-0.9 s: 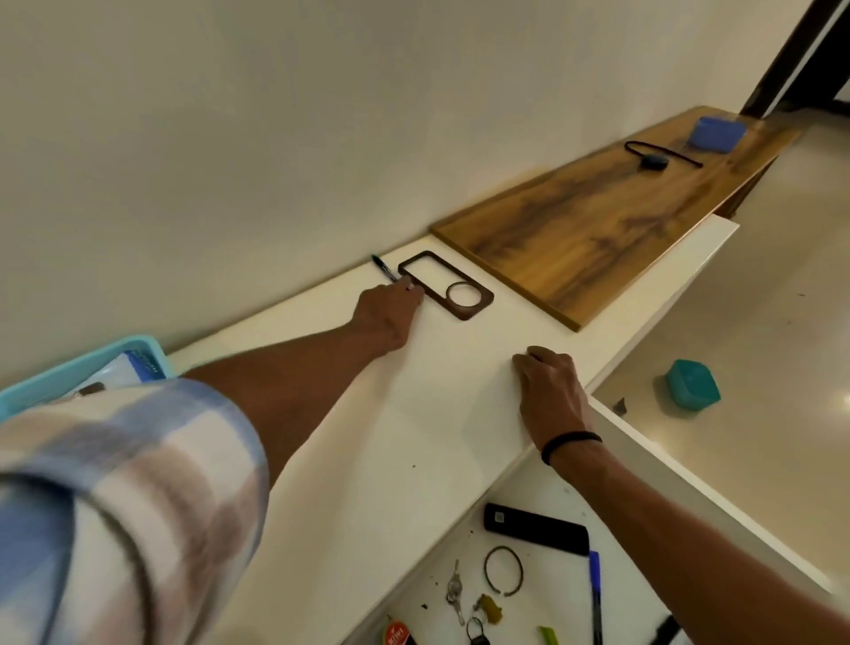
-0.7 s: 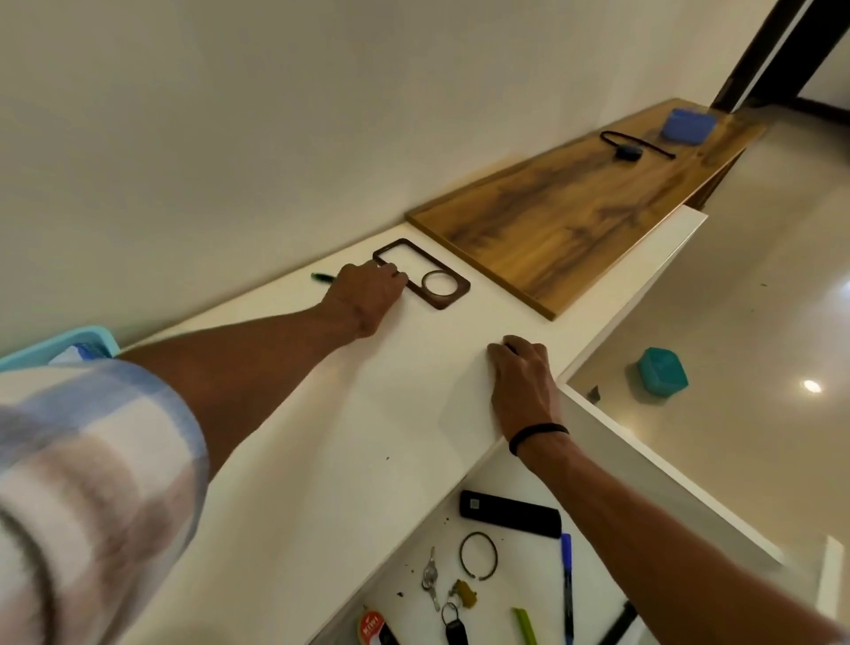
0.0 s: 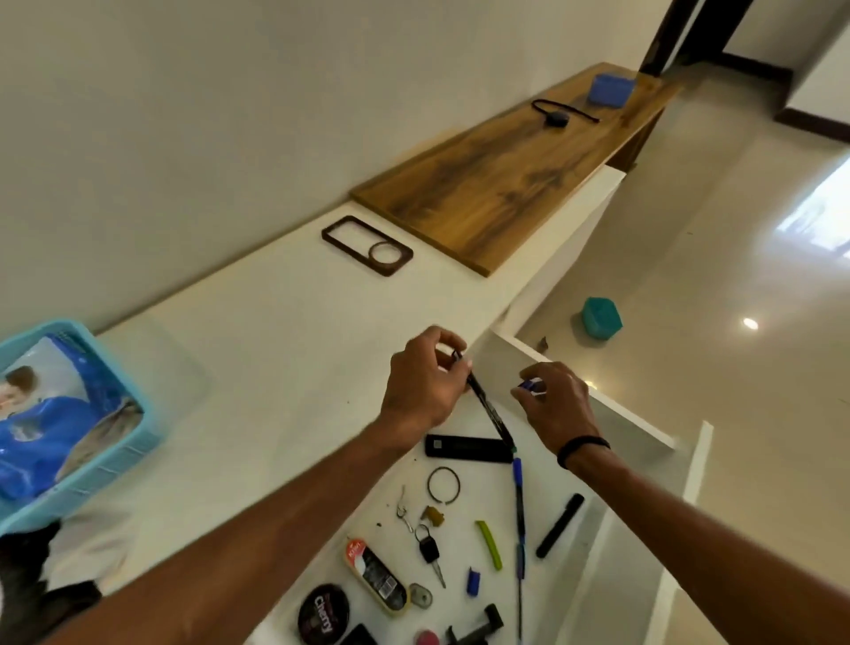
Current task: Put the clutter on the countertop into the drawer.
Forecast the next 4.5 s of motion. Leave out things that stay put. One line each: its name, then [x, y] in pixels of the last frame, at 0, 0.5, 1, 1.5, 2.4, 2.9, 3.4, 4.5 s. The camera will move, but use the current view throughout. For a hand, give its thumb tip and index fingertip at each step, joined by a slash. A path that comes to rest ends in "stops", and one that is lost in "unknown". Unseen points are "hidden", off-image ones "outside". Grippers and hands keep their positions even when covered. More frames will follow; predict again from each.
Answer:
black pen: [485, 402] [484, 502] [479, 508] stops
blue pen cap: [531, 386] [547, 490] [537, 497] stops
brown-rimmed clear phone case: [368, 245] [368, 245] [368, 245] [368, 245] [396, 272] [511, 383] [478, 418] [500, 487]
white drawer: [485, 539] [485, 539] [485, 539] [485, 539] [485, 539] [485, 539] [485, 539] [478, 628]
left hand: [469, 357]/[461, 347] [455, 497]/[461, 491] [510, 424]/[504, 422] [346, 295]/[344, 275] [394, 306]/[392, 278] [435, 406]/[464, 358] [428, 505]/[440, 475] outside
right hand: [514, 389]/[521, 378] [547, 494]/[548, 488] [539, 428]/[534, 420] [366, 286]/[386, 242] [411, 306]/[433, 307] [529, 439]/[547, 432] [504, 446]/[509, 438] outside

